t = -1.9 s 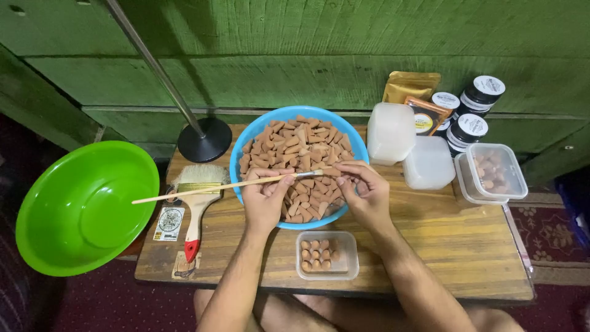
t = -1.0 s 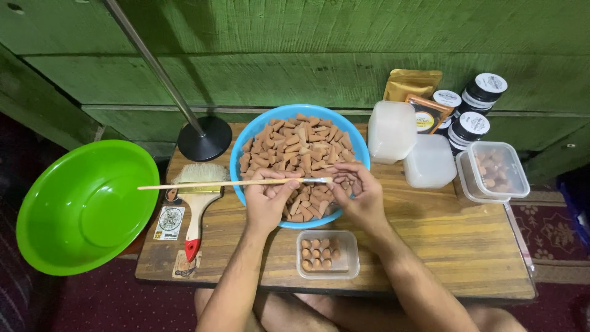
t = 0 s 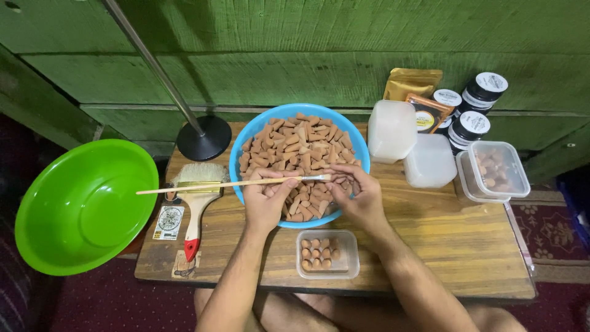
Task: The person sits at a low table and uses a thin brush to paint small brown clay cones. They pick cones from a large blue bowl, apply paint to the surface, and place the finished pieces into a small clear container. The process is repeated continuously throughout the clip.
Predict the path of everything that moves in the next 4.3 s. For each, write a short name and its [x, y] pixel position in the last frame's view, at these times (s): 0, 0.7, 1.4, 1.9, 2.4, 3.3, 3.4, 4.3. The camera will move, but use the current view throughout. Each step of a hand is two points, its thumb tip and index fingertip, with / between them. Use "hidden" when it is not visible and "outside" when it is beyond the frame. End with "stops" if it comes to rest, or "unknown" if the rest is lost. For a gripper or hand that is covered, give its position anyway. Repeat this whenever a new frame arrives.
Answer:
right hand: [324, 184]/[328, 166] [333, 178]/[335, 168] [334, 177]/[333, 166] [328, 183]/[337, 162] [327, 179]/[337, 172] [335, 175]/[336, 166] [340, 172]/[339, 163] [340, 169]/[342, 166]

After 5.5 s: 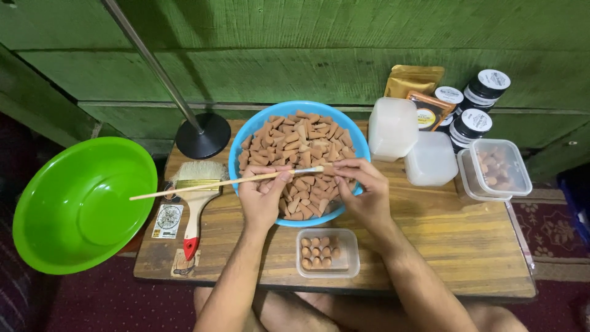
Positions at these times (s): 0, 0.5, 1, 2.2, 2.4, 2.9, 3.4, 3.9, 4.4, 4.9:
right hand: [334, 175]/[331, 172] [337, 175]/[339, 161] [328, 183]/[336, 160] [335, 178]/[337, 164] stops

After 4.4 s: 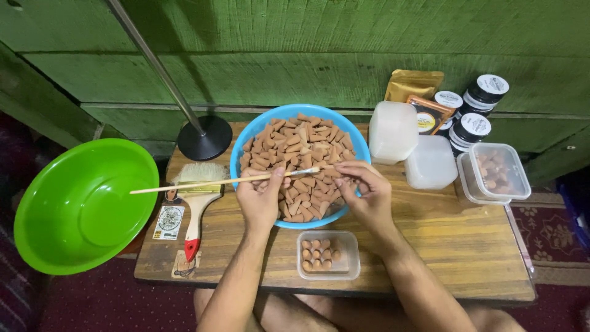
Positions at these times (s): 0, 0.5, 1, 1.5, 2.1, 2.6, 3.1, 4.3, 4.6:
small brown clay cone: [333, 172] [332, 172] [335, 172] [333, 180] [332, 178] [331, 180] [332, 174] [335, 174] [348, 164]
left hand: [279, 172]/[270, 176] [280, 172]/[270, 177] [281, 172]/[271, 177] [292, 178]/[278, 180] [289, 176]/[276, 178] [290, 177]/[278, 178] [281, 172]/[270, 176] [293, 177]/[279, 177] [292, 176]/[277, 177]
right hand: [334, 180]/[337, 170] [334, 180]/[336, 169] [337, 180]/[342, 166] [330, 186]/[335, 164] [328, 187]/[343, 161] [326, 189]/[339, 163] [329, 181]/[332, 176] [343, 173]/[342, 171] [350, 169]/[354, 162]

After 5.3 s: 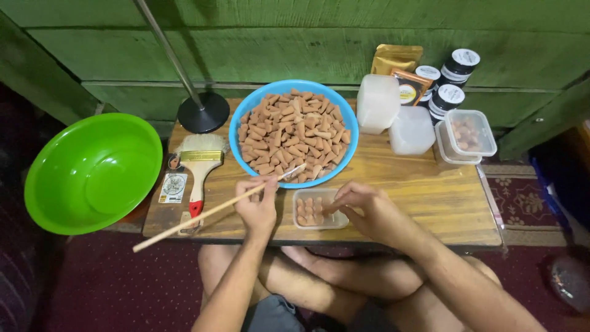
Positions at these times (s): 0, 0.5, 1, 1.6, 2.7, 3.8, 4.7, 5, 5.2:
thin wooden paintbrush: [220, 207] [229, 220] [228, 219] [229, 216] [226, 217] [201, 168] [222, 155] [226, 148] [220, 149]
left hand: [276, 177]/[262, 183] [286, 183]/[270, 192] [287, 182]/[271, 192] [287, 183]/[272, 192] [284, 183]/[269, 191] [250, 129]/[238, 141] [277, 141]/[264, 143] [283, 141]/[270, 143] [272, 137]/[260, 141]
right hand: [339, 210]/[329, 211] [333, 216]/[331, 219] [328, 219]/[327, 220] [332, 224]/[333, 220] [340, 201]/[335, 198] [292, 158]/[300, 159] [318, 145]/[317, 131] [316, 146]/[323, 124] [320, 143]/[331, 121]

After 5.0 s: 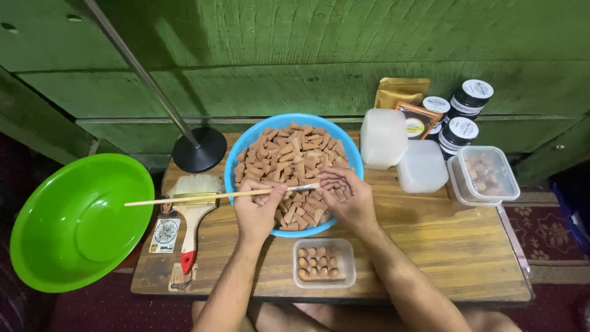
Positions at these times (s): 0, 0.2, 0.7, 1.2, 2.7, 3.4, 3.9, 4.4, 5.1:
left hand: [283, 186]/[269, 188] [272, 181]/[259, 185] [276, 185]/[263, 188] [278, 186]/[264, 190] [276, 185]/[264, 189] [286, 189]/[271, 192] stops
right hand: [319, 190]/[326, 166] [324, 187]/[335, 162] [323, 187]/[335, 162] [321, 189]/[324, 175] [325, 188]/[326, 175] [322, 192]/[318, 181] [321, 190]/[318, 181] [322, 189]/[320, 178] [314, 193]/[312, 185]

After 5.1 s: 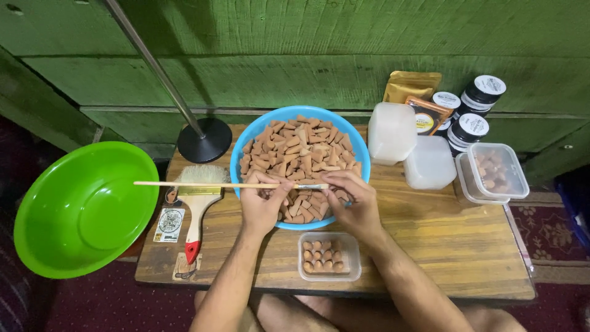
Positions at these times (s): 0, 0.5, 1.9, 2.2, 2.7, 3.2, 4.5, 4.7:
small brown clay cone: [328, 186] [328, 185] [329, 187] [327, 175] [324, 175] [326, 177] [327, 177] [331, 173]
left hand: [290, 182]/[276, 184] [289, 182]/[276, 184] [290, 183]/[276, 185] [278, 177]/[266, 180] [278, 174]/[265, 177] [285, 179]/[273, 183] [284, 178]/[272, 181] [279, 176]/[266, 179]
right hand: [320, 187]/[318, 178] [322, 188]/[322, 175] [325, 187]/[324, 174] [328, 183]/[331, 170] [325, 184]/[327, 172] [326, 185]/[329, 173] [323, 185]/[330, 168] [330, 182]/[333, 169]

